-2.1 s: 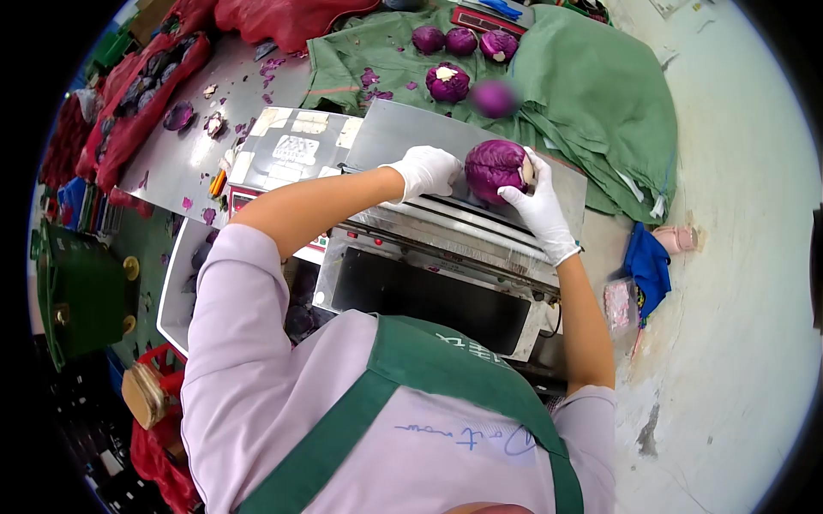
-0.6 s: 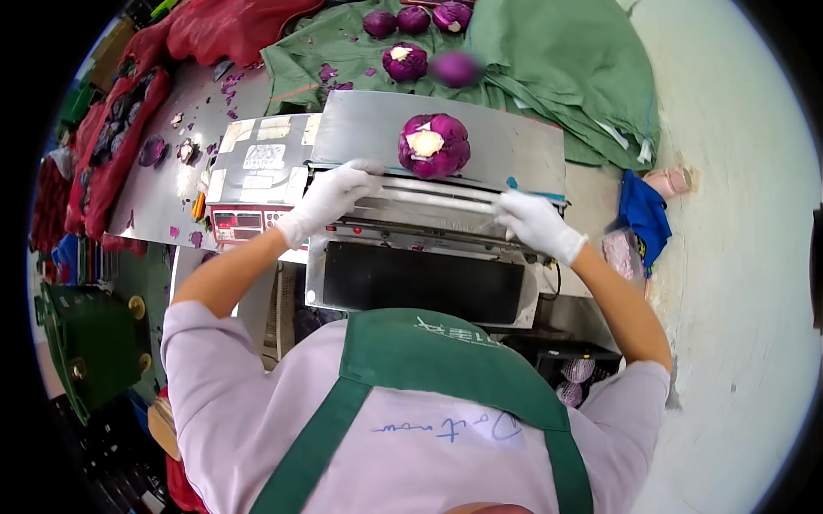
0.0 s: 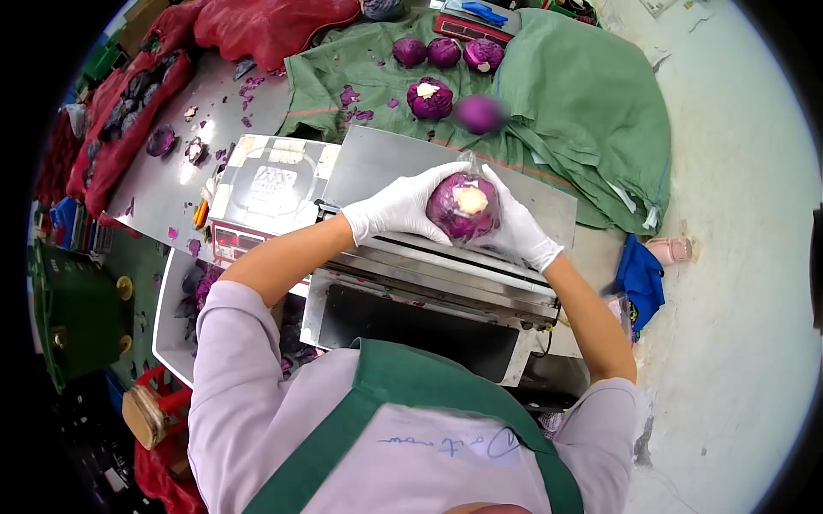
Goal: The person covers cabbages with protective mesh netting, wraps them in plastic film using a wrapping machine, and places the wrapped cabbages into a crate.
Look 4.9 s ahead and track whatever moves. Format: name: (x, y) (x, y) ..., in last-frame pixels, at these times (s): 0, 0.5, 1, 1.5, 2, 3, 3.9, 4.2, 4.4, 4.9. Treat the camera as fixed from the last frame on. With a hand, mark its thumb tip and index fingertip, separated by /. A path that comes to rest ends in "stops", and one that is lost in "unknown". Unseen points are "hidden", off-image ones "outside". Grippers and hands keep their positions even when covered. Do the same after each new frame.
red cabbage: (463, 207) (449, 355) (454, 359) (461, 390) (478, 439) outside outside outside outside outside
piece of clear plastic film: (465, 199) (449, 362) (461, 402) (462, 401) (494, 464) outside outside outside outside outside
left hand: (450, 247)/(465, 171) (448, 318)/(448, 348) (372, 349)/(375, 359) (382, 369)/(382, 382) (471, 409)/(478, 406) outside outside outside outside outside
right hand: (471, 239)/(485, 173) (477, 355)/(450, 337) (501, 386)/(484, 379) (509, 391)/(497, 400) (477, 385)/(485, 389) (310, 502)/(304, 497) outside outside outside outside

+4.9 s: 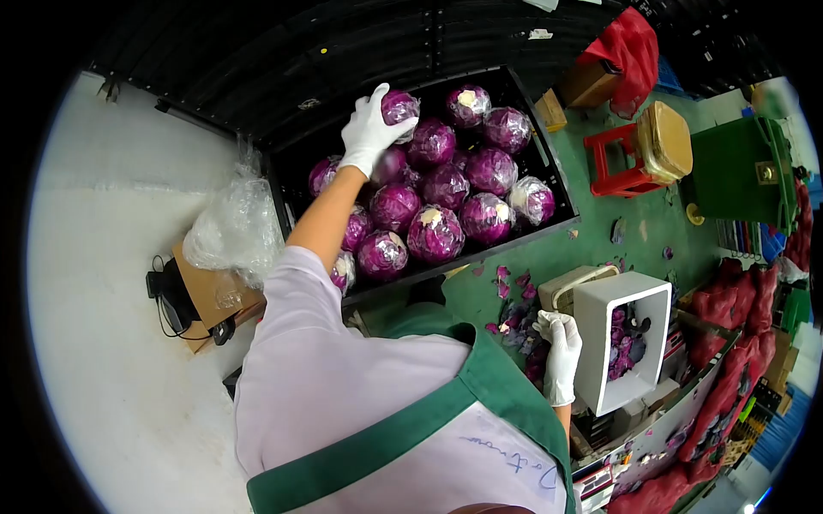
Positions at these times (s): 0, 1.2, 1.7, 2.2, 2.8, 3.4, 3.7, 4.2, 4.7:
red cabbage: (399, 112) outside hidden hidden hidden hidden hidden hidden hidden
red cabbage: hidden hidden outside outside outside outside outside outside (622, 511)
piece of clear plastic film: (400, 113) outside hidden hidden hidden hidden hidden hidden hidden
left hand: (413, 122)/(384, 86) (644, 418)/(649, 415) outside outside outside outside outside outside outside
right hand: (555, 317)/(546, 316) outside outside outside outside outside outside outside outside

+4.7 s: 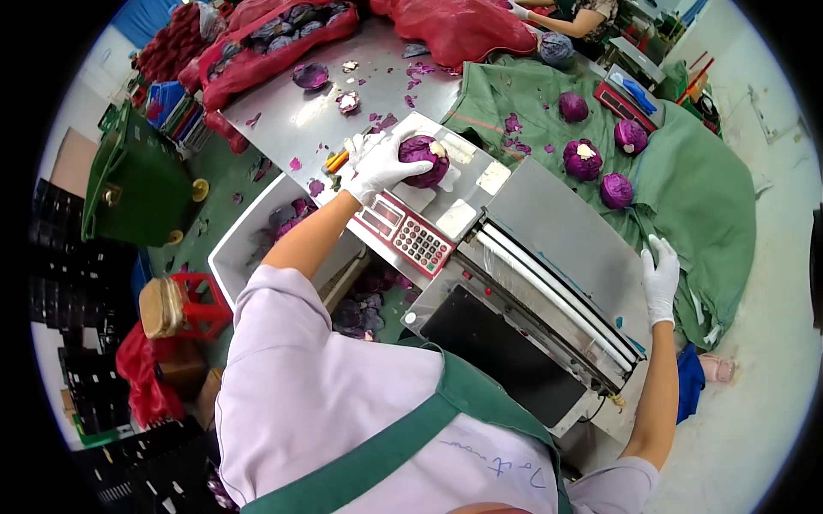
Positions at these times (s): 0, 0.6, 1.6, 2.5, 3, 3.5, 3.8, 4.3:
red cabbage: (423, 161) (428, 194) (427, 170) (613, 249) (609, 245) (609, 245) (609, 245) (593, 311)
piece of clear plastic film: hidden hidden hidden hidden hidden (584, 294) (633, 231) (595, 307)
left hand: (426, 166)/(414, 132) (432, 186)/(411, 151) (430, 194)/(429, 149) (623, 240)/(619, 213) (543, 226)/(576, 221) (545, 252)/(545, 257) (610, 218)/(620, 169) (619, 295)/(594, 300)
right hand: (645, 256)/(653, 241) (647, 431)/(663, 407) (636, 432)/(649, 415) (634, 261)/(637, 245) (658, 331)/(664, 307) (623, 338)/(627, 340) (681, 247)/(686, 235) (598, 343)/(593, 320)

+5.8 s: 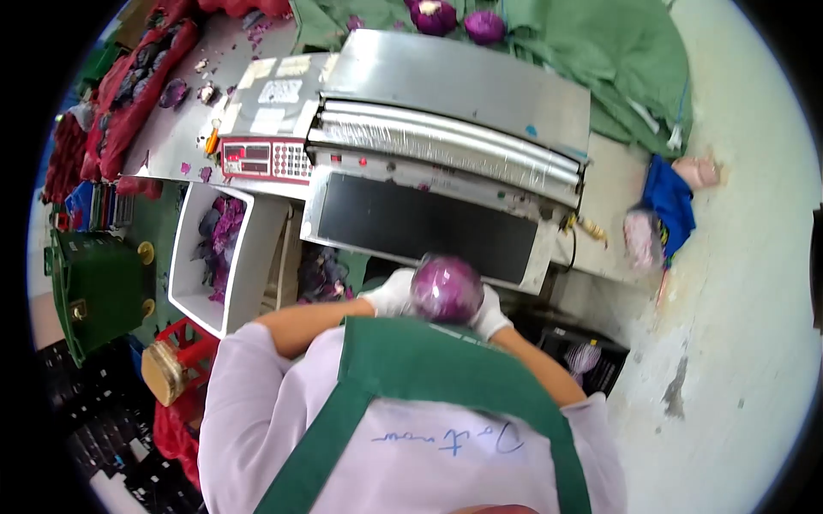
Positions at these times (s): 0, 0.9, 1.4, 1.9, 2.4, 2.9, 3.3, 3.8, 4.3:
red cabbage: (446, 290) (308, 407) (263, 459) (245, 483) (298, 502) outside outside hidden hidden
piece of clear plastic film: (446, 290) (305, 409) (260, 461) (242, 485) (298, 504) outside outside hidden hidden
left hand: (436, 305)/(436, 294) (260, 394)/(298, 384) (232, 451)/(227, 436) (249, 497)/(212, 466) outside/(284, 495) outside outside (236, 313)/(227, 292) (357, 18)/outside
right hand: (446, 292)/(445, 287) (301, 349)/(303, 355) (258, 426)/(252, 428) (241, 464)/(237, 464) (297, 473)/(297, 468) (285, 470)/(284, 466) (283, 463)/(281, 458) (382, 340)/(372, 335) (509, 271)/(489, 274)

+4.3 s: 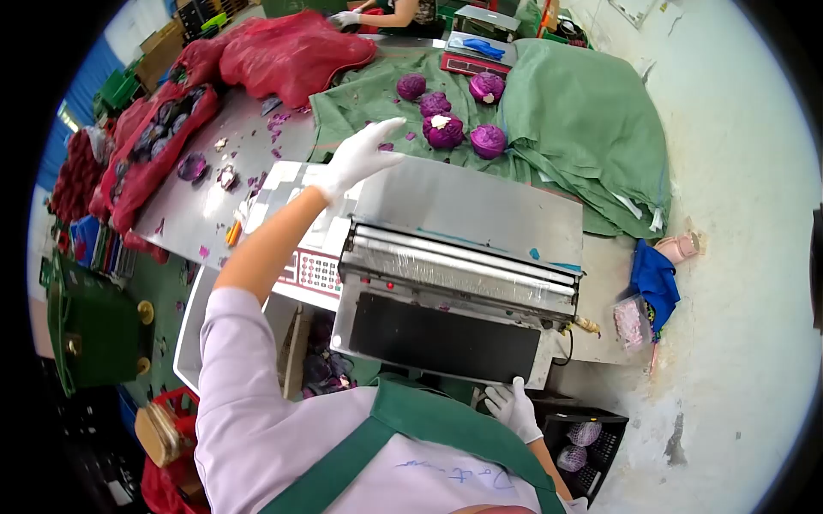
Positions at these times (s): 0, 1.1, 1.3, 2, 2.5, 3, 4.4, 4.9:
red cabbage: (442, 130) (337, 135) (297, 186) (306, 171) (296, 197) stops
bunch of white foam sleeves: hidden hidden hidden (651, 198) (651, 198) (644, 200) (610, 220) (617, 226)
left hand: (400, 158)/(403, 121) (336, 133)/(343, 111) (295, 188)/(301, 154) (317, 171)/(313, 134) (306, 175)/(298, 137) (280, 223)/(272, 190) (254, 340)/(240, 314) (389, 357)/(365, 316)
right hand: (519, 379)/(501, 381) (514, 378)/(499, 381) (511, 382)/(492, 388) (646, 298)/(641, 296) (653, 205)/(651, 201) (656, 184)/(659, 186) (621, 234)/(622, 224) (593, 279)/(590, 271)

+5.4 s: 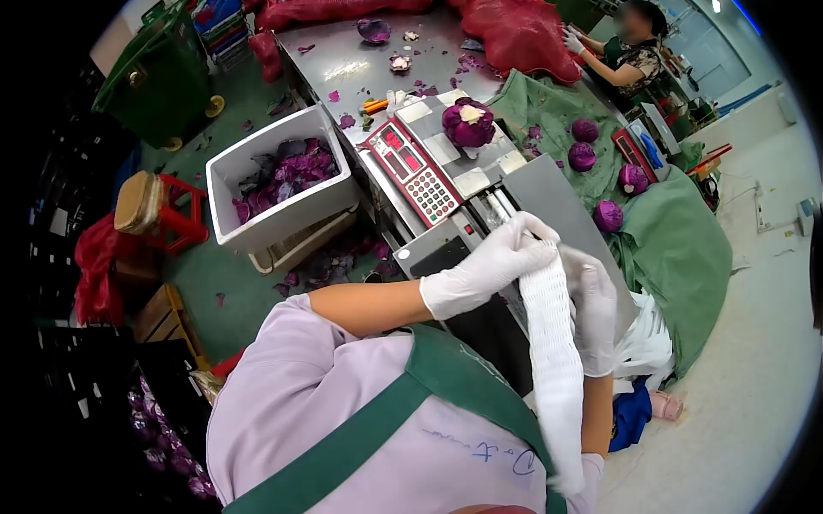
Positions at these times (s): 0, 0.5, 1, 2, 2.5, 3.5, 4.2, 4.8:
red cabbage: (468, 123) (468, 123) (468, 123) (449, 198) (543, 321) (620, 224) (612, 229) (612, 229)
white foam mesh sleeve: (553, 353) (516, 147) (471, 86) (450, 202) (544, 303) (614, 229) stops
piece of clear plastic film: hidden hidden hidden hidden hidden hidden (574, 255) (640, 217)
left hand: (553, 252)/(554, 244) (466, 145)/(476, 154) (439, 72)/(438, 70) (453, 134)/(477, 156) (572, 230)/(582, 233) (636, 196)/(633, 196) (535, 174)/(560, 191) (625, 194)/(647, 162)
right hand: (591, 263)/(562, 255) (507, 158)/(494, 161) (508, 80)/(515, 93) (485, 218)/(456, 234) (583, 302)/(554, 284) (647, 241)/(637, 235) (620, 319)/(616, 299) (670, 261)/(676, 247)

